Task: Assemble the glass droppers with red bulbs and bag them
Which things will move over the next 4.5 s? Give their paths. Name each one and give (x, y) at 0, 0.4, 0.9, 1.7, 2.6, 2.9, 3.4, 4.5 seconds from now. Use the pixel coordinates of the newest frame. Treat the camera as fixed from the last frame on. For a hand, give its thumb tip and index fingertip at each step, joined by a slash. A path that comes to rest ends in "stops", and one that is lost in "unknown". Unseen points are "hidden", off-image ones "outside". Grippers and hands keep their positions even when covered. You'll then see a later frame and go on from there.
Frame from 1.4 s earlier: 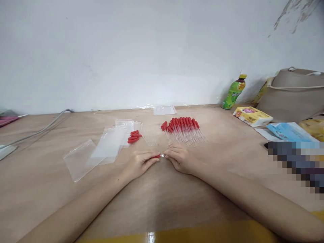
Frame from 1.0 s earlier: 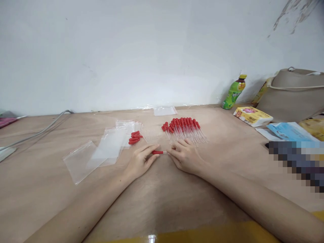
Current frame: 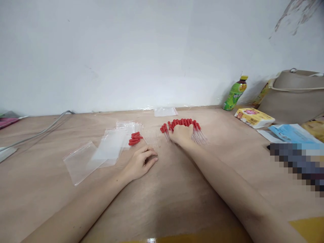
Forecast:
red rubber bulb: hidden hidden (134, 140) (153, 156) (153, 150) (153, 151) (156, 156) (156, 156)
clear glass dropper tube: hidden hidden (155, 140) (178, 136) (163, 149) (164, 151) (165, 154) (165, 156)
left hand: (156, 158)/(159, 157) (146, 146)/(147, 143) (137, 139)/(138, 137) (153, 156)/(158, 155) (153, 151)/(155, 152) (154, 152)/(156, 153) (157, 158)/(159, 158) (158, 158)/(160, 156)
right hand: (171, 130)/(175, 134) (159, 136)/(163, 138) (158, 138)/(161, 141) (182, 143)/(175, 137) (171, 152)/(166, 150) (170, 154)/(164, 151) (172, 155)/(166, 154) (169, 155)/(168, 157)

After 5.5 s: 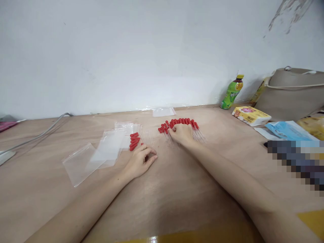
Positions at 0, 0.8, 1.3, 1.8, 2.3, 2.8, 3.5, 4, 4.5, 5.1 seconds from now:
red rubber bulb: (142, 144) (142, 144) (141, 148) (149, 151) (154, 153) (155, 157) (154, 159) (158, 152) (170, 123) hidden
clear glass dropper tube: hidden (151, 141) (155, 136) (170, 146) (164, 153) (164, 155) (164, 158) (168, 155) (174, 132) hidden
left hand: (156, 156)/(156, 156) (144, 146)/(141, 143) (147, 149)/(142, 146) (151, 152)/(152, 148) (156, 154)/(158, 152) (157, 158)/(160, 158) (159, 160)/(160, 161) (156, 157)/(157, 148) (156, 158)/(158, 158) (148, 151)/(148, 152)
right hand: (170, 128)/(174, 135) (152, 138)/(155, 138) (155, 133)/(158, 136) (174, 149)/(171, 147) (170, 155)/(167, 155) (170, 155)/(166, 156) (167, 157)/(167, 160) (172, 155)/(172, 158) (173, 128)/(175, 134) (158, 136)/(161, 139)

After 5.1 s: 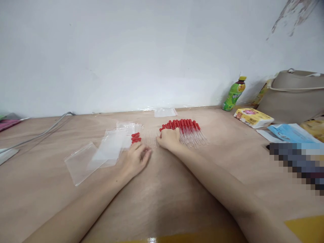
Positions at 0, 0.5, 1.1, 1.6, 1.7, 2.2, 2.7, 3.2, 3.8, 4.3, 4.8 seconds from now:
red rubber bulb: (136, 147) (137, 146) (150, 147) (153, 150) (154, 150) (156, 155) (157, 159) (157, 159) (170, 125) (168, 126) hidden
clear glass dropper tube: (157, 140) (158, 136) (169, 146) (167, 150) (166, 151) (166, 154) (166, 157) (166, 158) (174, 134) (170, 134) hidden
red rubber bulb: hidden hidden hidden hidden hidden (153, 149) (153, 149) (153, 149) (151, 151) (152, 153) (135, 143)
left hand: (149, 151)/(149, 152) (137, 147)/(137, 145) (148, 149)/(151, 145) (153, 151)/(156, 149) (155, 152)/(158, 151) (157, 157)/(160, 157) (159, 160)/(161, 160) (160, 161)/(162, 160) (152, 152)/(152, 150) (153, 153)/(152, 153) (138, 144)/(140, 141)
right hand: (160, 137)/(163, 139) (161, 137)/(162, 138) (177, 149)/(170, 146) (173, 153)/(172, 153) (173, 153)/(171, 153) (172, 154)/(169, 156) (172, 156)/(170, 159) (170, 157)/(170, 162) (175, 130)/(177, 135) (168, 131)/(172, 134) (152, 139)/(156, 142)

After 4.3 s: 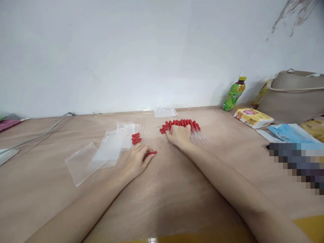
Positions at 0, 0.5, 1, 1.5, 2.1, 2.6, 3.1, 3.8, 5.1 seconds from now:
red rubber bulb: (152, 153) (136, 143) (146, 150) (151, 153) (154, 152) (155, 157) (157, 158) (155, 162) (164, 128)
clear glass dropper tube: hidden (150, 142) (165, 151) (168, 150) (166, 150) (165, 157) (166, 157) (164, 160) (167, 137)
left hand: (154, 153)/(152, 153) (138, 144)/(140, 142) (149, 152)/(149, 149) (153, 155)/(155, 153) (155, 154)/(157, 152) (156, 157)/(159, 157) (157, 160)/(160, 160) (159, 163)/(161, 162) (155, 156)/(157, 152)
right hand: (168, 131)/(172, 134) (152, 139)/(156, 142) (168, 153)/(170, 153) (172, 151)/(173, 152) (171, 151)/(168, 151) (171, 156)/(167, 158) (171, 156)/(168, 158) (167, 159)/(168, 165) (167, 132)/(170, 135)

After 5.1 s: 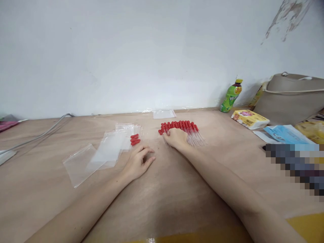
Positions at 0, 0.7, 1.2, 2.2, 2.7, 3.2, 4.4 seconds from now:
red rubber bulb: hidden hidden (137, 142) (152, 149) (153, 151) (154, 156) (156, 157)
clear glass dropper tube: hidden hidden (152, 141) (170, 150) (165, 152) (164, 156) (164, 157)
left hand: (154, 157)/(155, 153) (146, 146)/(145, 139) (140, 145)/(141, 141) (152, 151)/(154, 150) (155, 155)/(156, 152) (156, 158)/(159, 156) (159, 159)/(162, 157)
right hand: (165, 133)/(169, 136) (163, 133)/(167, 137) (153, 139)/(156, 139) (175, 153)/(170, 151) (170, 155)/(166, 154) stops

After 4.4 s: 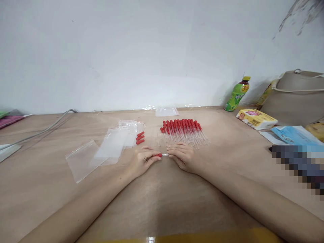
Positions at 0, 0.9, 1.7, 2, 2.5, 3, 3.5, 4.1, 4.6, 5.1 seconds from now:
red rubber bulb: (157, 155) (158, 159) (157, 154) (181, 119) stops
clear glass dropper tube: (166, 155) (166, 158) (165, 153) (186, 129) (182, 130) hidden hidden hidden hidden hidden
red rubber bulb: (140, 142) (140, 142) (140, 142) (140, 142) (139, 142) (137, 142) (150, 143) (153, 150) (157, 155) (157, 155)
clear glass dropper tube: hidden hidden hidden hidden hidden (154, 142) (169, 140) (164, 149) (166, 154) (166, 155)
left hand: (161, 157)/(163, 155) (162, 161)/(164, 160) (159, 156)/(162, 149) (157, 154)/(159, 145) (156, 151)/(157, 148) (142, 141)/(139, 141) (150, 145)/(153, 141) (156, 152)/(158, 151) (159, 157)/(161, 156) (159, 156)/(161, 155)
right hand: (172, 155)/(166, 155) (169, 159)/(166, 159) (168, 154)/(168, 154) (183, 129)/(184, 133) (178, 127)/(181, 130) (158, 138)/(159, 138) (172, 141)/(170, 141) (174, 152)/(168, 150) (172, 153)/(169, 153) (172, 155)/(171, 156)

